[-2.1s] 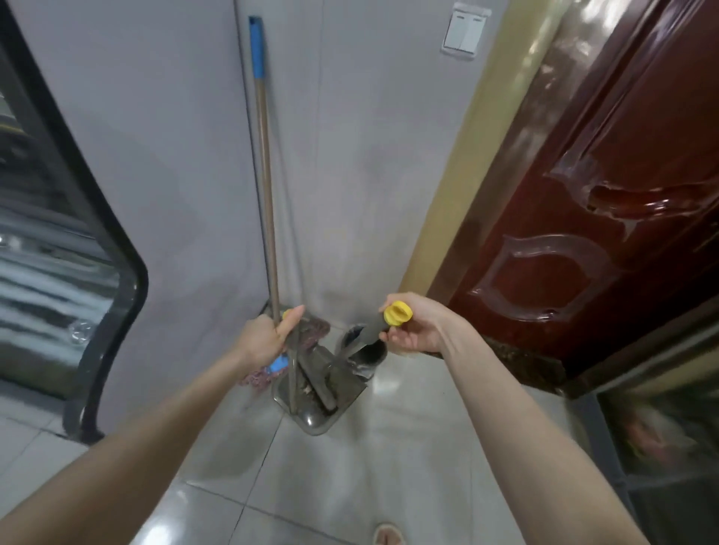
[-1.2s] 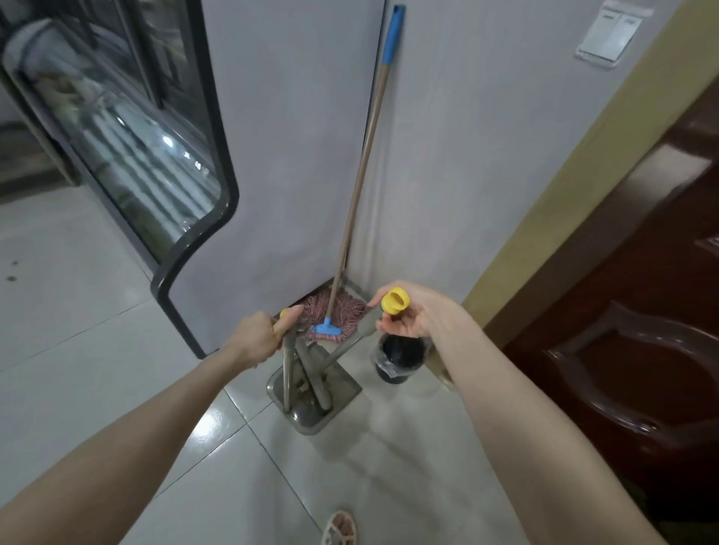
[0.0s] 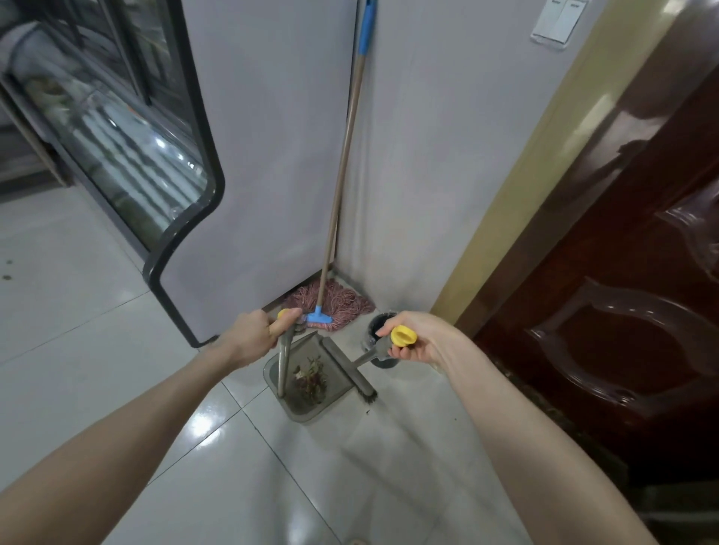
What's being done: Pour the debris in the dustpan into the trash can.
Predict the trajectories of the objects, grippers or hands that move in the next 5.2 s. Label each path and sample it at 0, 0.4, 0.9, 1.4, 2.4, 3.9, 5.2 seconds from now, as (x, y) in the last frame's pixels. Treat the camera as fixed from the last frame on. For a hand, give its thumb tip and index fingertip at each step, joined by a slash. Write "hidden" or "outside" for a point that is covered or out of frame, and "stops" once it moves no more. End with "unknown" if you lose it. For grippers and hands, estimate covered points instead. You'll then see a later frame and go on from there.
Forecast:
gray long-handled dustpan: (303, 382) (311, 388) (304, 416) (314, 420) (300, 432) (294, 430) (280, 414)
gray broom with yellow tip: (371, 354) (368, 357) (400, 397) (390, 392) (365, 398) (350, 411) (371, 387)
left hand: (298, 307)/(274, 343) (297, 314)/(275, 354) (298, 358)/(272, 397) (301, 367)/(277, 405) (286, 376)/(263, 417) (283, 390)/(259, 426) (293, 350)/(257, 379)
right hand: (380, 339)/(390, 339) (377, 344)/(385, 346) (409, 389)/(414, 389) (389, 398)/(392, 398) (378, 394)/(380, 395) (362, 400)/(371, 398) (390, 381)/(394, 379)

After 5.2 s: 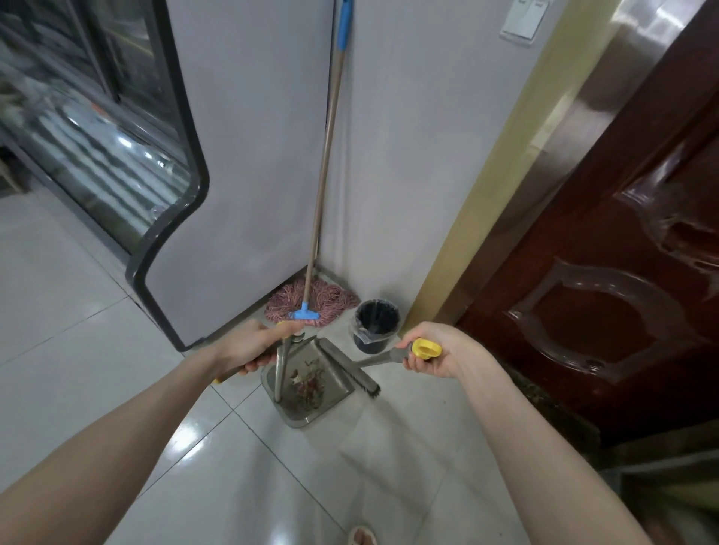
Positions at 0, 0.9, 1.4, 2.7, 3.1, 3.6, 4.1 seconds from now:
gray long-handled dustpan: (301, 384) (346, 330) (425, 261) (471, 271) (483, 302) (491, 273) (502, 287)
gray broom with yellow tip: (380, 358) (406, 309) (475, 275) (510, 296) (513, 304) (516, 318) (519, 332)
left hand: (310, 323)/(274, 356) (367, 272)/(320, 300) (466, 272)/(405, 289) (508, 312)/(466, 308) (523, 296)/(479, 283) (523, 325)/(482, 305) (531, 347)/(498, 326)
right hand: (397, 351)/(401, 350) (420, 298)/(428, 296) (488, 278)/(494, 277) (517, 296)/(519, 296) (518, 303)/(525, 303) (517, 322)/(523, 322) (523, 329)/(534, 330)

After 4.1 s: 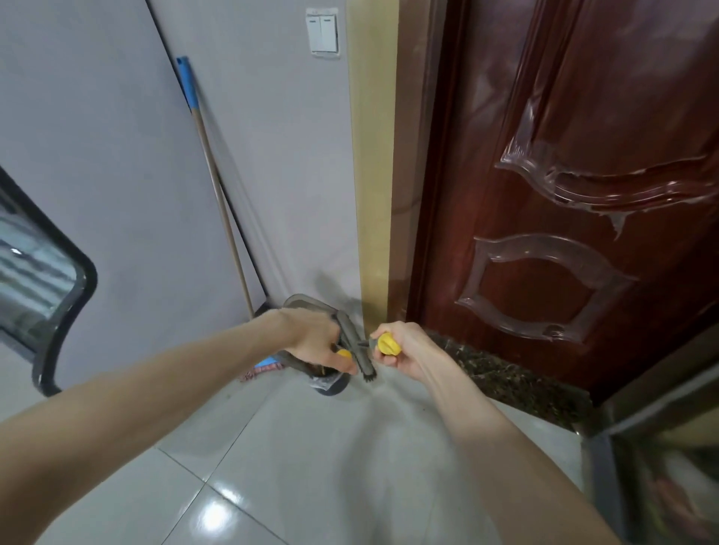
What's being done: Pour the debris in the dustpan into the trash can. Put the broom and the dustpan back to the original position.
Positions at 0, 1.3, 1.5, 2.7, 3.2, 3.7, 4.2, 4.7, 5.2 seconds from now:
gray long-handled dustpan: (312, 310) (317, 316) (312, 318) (297, 321) (269, 368) (218, 368) (152, 391) (78, 381) (52, 373)
gray broom with yellow tip: (367, 345) (373, 347) (369, 349) (350, 341) (334, 344) (281, 332) (205, 344) (129, 345) (95, 342)
left hand: (359, 363)/(316, 352) (350, 383)/(310, 361) (348, 365)/(300, 355) (321, 376)/(272, 357) (297, 335)/(246, 341) (224, 308)/(177, 337) (131, 324)/(99, 369) (66, 333)/(42, 371) (40, 333)/(29, 370)
right hand: (374, 340)/(379, 339) (382, 341)/(387, 339) (380, 342)/(383, 342) (362, 336)/(365, 334) (347, 331)/(346, 328) (294, 303)/(293, 301) (205, 316)/(208, 309) (132, 320)/(127, 316) (100, 319)/(96, 316)

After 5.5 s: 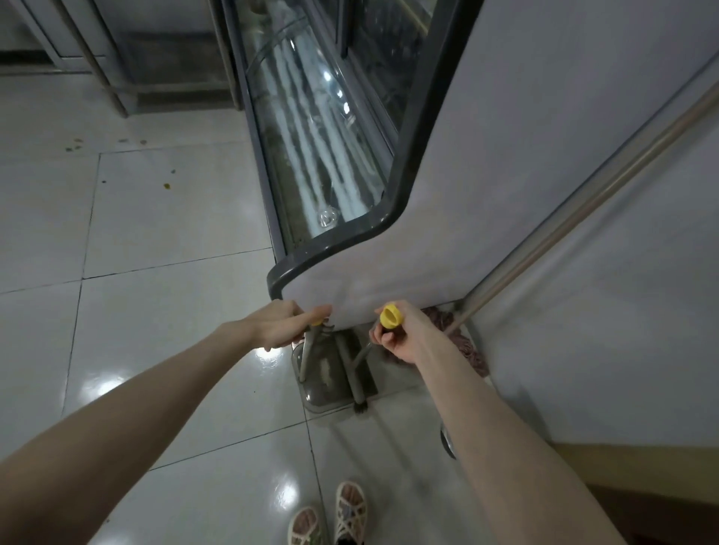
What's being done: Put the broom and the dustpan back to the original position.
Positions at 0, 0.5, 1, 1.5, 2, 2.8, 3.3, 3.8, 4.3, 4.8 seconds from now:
gray long-handled dustpan: (321, 373) (316, 370) (310, 369) (305, 370) (304, 376) (302, 383) (297, 391) stops
gray broom with yellow tip: (366, 351) (355, 348) (344, 347) (341, 342) (334, 346) (328, 340) (306, 348) (295, 351) (301, 348) (300, 348)
left hand: (331, 305)/(299, 338) (314, 294)/(291, 329) (315, 294)/(287, 324) (304, 287)/(282, 307) (301, 297)/(285, 308) (295, 295)/(284, 313) (295, 294)/(284, 313) (296, 293)/(283, 312) (296, 294)/(286, 311) (298, 293)/(289, 308)
right hand: (379, 314)/(383, 318) (364, 310)/(364, 318) (354, 300)/(357, 310) (357, 274)/(356, 284) (337, 291)/(339, 303) (329, 279)/(329, 286) (304, 263)/(311, 276) (289, 263)/(300, 275) (295, 282)/(298, 294) (293, 268)/(309, 293)

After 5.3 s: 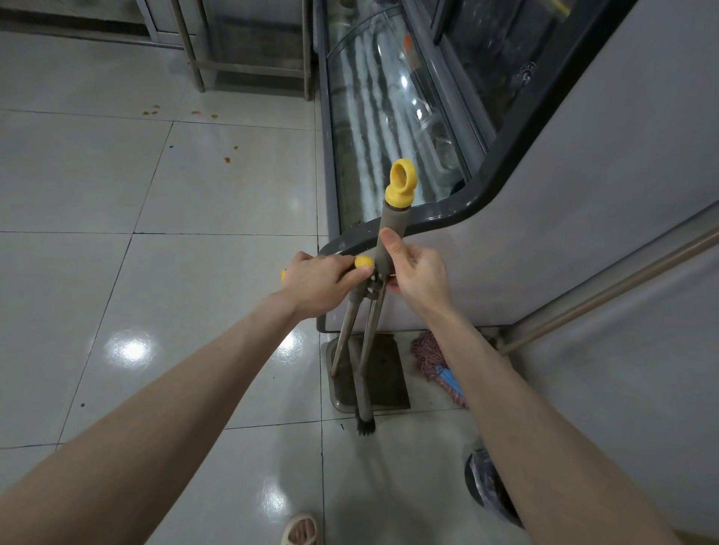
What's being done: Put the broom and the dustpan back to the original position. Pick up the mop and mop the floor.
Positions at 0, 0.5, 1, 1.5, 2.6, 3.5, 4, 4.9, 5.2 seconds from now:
gray long-handled dustpan: (345, 369) (346, 370) (349, 367) (347, 372) (369, 353) stops
red string mop with wooden handle and blue grip: (635, 280) (635, 280) (635, 280) (635, 280) (635, 280) (635, 280) outside outside hidden
left hand: (369, 261)/(348, 279) (368, 264)/(350, 281) (369, 259)/(348, 277) (369, 262)/(351, 280) (593, 228)/(560, 233) outside outside outside unknown
right hand: (375, 227)/(381, 269) (372, 237)/(379, 281) (378, 229)/(383, 279) (374, 242)/(372, 270) (668, 198)/(620, 235) outside outside unknown

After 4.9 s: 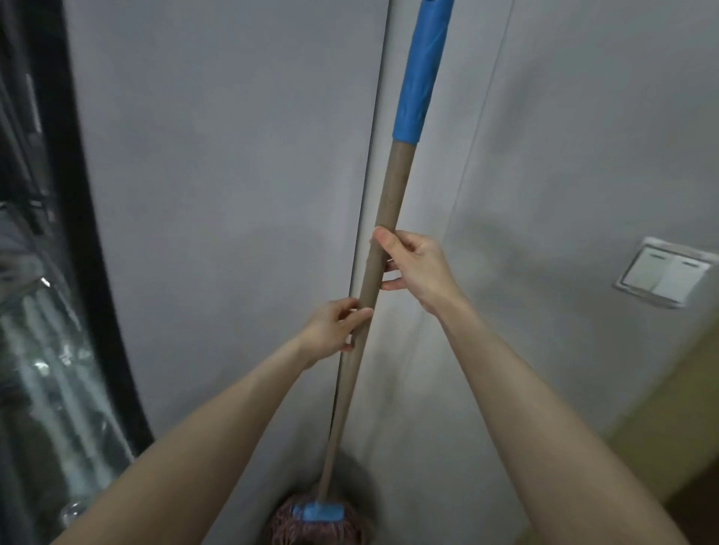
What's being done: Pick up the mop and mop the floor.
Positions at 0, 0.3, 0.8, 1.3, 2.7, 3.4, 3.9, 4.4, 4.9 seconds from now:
red string mop with wooden handle and blue grip: (370, 292) (301, 380) hidden hidden hidden hidden hidden hidden hidden
right hand: (374, 229)/(368, 246) (367, 161)/(363, 206) unknown

